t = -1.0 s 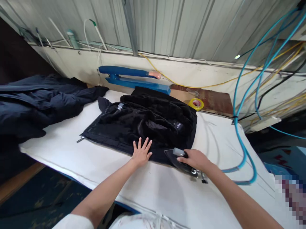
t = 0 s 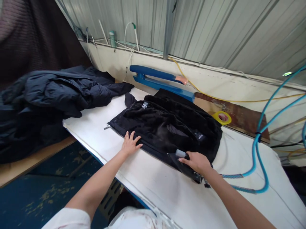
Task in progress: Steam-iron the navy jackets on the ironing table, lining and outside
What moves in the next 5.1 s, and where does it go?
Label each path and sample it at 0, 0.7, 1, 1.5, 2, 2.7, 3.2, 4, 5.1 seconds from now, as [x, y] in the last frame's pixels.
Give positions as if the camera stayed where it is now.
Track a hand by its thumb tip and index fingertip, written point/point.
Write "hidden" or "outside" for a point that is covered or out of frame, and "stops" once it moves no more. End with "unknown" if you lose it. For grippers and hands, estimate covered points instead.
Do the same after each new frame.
black steam iron: [185, 166] [171, 159] [157, 153] [131, 139] [124, 136] [120, 134] [117, 129] stops
navy jacket with black fleece lining: [168, 129] [168, 129] [166, 125] [156, 123] [152, 119] [153, 119] [155, 120] [157, 120] [140, 113]
left hand: [141, 144]/[139, 136] [127, 136]/[129, 132] [119, 131]/[125, 128] [116, 117]/[119, 115] [115, 121]/[117, 117] [112, 121]/[116, 120] [112, 120]/[116, 120] [113, 120]/[119, 119] [94, 102]/[98, 101]
right hand: [180, 157]/[187, 158] [164, 150]/[170, 148] [151, 145]/[158, 143] [126, 133]/[135, 133] [120, 130]/[129, 130] [116, 130]/[125, 130] [112, 124]/[121, 125] [112, 125]/[121, 125] [110, 122]/[120, 123]

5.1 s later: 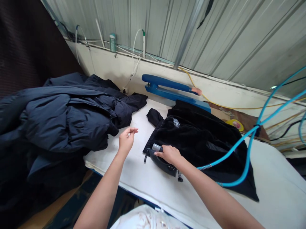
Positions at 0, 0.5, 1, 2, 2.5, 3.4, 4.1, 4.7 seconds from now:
black steam iron: [163, 160] [167, 163] [181, 172] [180, 169] [226, 189] [268, 206] [273, 208] [277, 202]
navy jacket with black fleece lining: [201, 142] [201, 142] [197, 142] [191, 144] stops
left hand: [134, 131]/[137, 130] [139, 133]/[143, 132] [148, 149]/[146, 141] [146, 140]/[149, 136] [167, 147]/[170, 144] [219, 186]/[219, 179] [228, 193]/[226, 179] [225, 188]/[227, 184]
right hand: [155, 153]/[161, 151] [160, 156]/[166, 154] [173, 167]/[179, 162] [175, 164]/[180, 161] [220, 180]/[222, 176] [262, 194]/[264, 193] [269, 197]/[267, 194] [271, 184]/[274, 187]

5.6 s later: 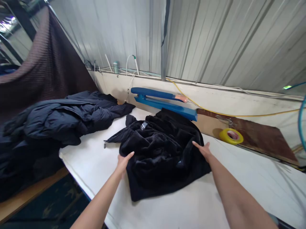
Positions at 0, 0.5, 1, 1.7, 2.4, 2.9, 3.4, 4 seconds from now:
navy jacket with black fleece lining: [160, 149] [180, 140] [179, 150] [177, 161] [180, 164] [183, 165] stops
right hand: [197, 142]/[211, 142] [209, 143]/[209, 142] [225, 182]/[231, 180] outside outside outside/[223, 227] outside outside

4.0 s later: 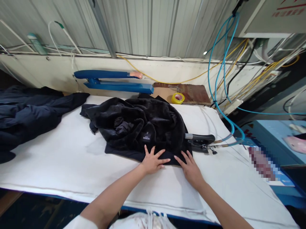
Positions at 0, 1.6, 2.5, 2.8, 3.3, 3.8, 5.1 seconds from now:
black steam iron: [198, 143] hidden [177, 158] [175, 159] [173, 160] [177, 162] [149, 155]
left hand: [165, 166]/[170, 159] [157, 155]/[162, 149] [131, 153]/[133, 152] [141, 155]/[140, 147] [140, 150]/[135, 139] [147, 156]/[148, 150] [114, 144]/[113, 140]

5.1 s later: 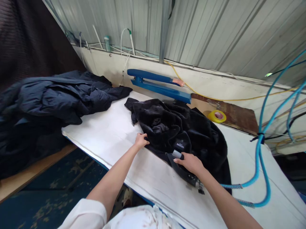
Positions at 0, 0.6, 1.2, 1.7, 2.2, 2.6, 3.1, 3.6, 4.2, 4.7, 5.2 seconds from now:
black steam iron: [183, 167] [174, 163] [161, 153] [155, 151] [148, 141] [146, 140] [155, 152] [150, 145] [173, 165] [163, 157] [156, 152]
navy jacket with black fleece lining: [181, 134] [179, 132] [176, 130] [173, 129] [166, 123] [166, 125] [166, 125] [166, 125] [171, 131] [172, 130] [173, 130]
left hand: [149, 143]/[148, 138] [148, 141]/[152, 132] [146, 137]/[151, 131] [143, 133]/[147, 131] [133, 118]/[138, 117] [127, 118]/[131, 117] [128, 127]/[132, 126] [129, 129]/[134, 127] [143, 139]/[141, 137] [144, 135]/[144, 135] [144, 134]/[143, 134]
right hand: [175, 158]/[180, 157] [165, 154]/[172, 153] [155, 144]/[161, 144] [149, 144]/[156, 144] [143, 132]/[151, 133] [141, 133]/[148, 134] [149, 143]/[157, 144] [145, 136]/[152, 137] [166, 152]/[174, 154] [157, 147]/[164, 148] [149, 145]/[156, 144]

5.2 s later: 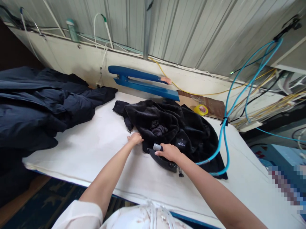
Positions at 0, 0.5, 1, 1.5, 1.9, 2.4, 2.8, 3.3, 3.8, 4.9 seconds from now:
black steam iron: [163, 158] [165, 167] [164, 165] [190, 171] [188, 172] [185, 171] [194, 173] [197, 180] [203, 177] [211, 174]
left hand: [143, 140]/[142, 140] [144, 139]/[142, 139] [142, 139]/[141, 141] [146, 144]/[143, 138] [160, 147]/[162, 140] [155, 142]/[156, 142] [154, 141]/[155, 142] [168, 152]/[168, 150] [165, 151]/[163, 153] [179, 154]/[177, 157]
right hand: [156, 153]/[160, 149] [157, 163]/[162, 158] [157, 161]/[162, 156] [182, 167]/[185, 162] [181, 167]/[184, 163] [179, 163]/[183, 161] [186, 159]/[191, 160] [192, 176]/[195, 170] [193, 165]/[198, 165] [206, 171]/[206, 164]

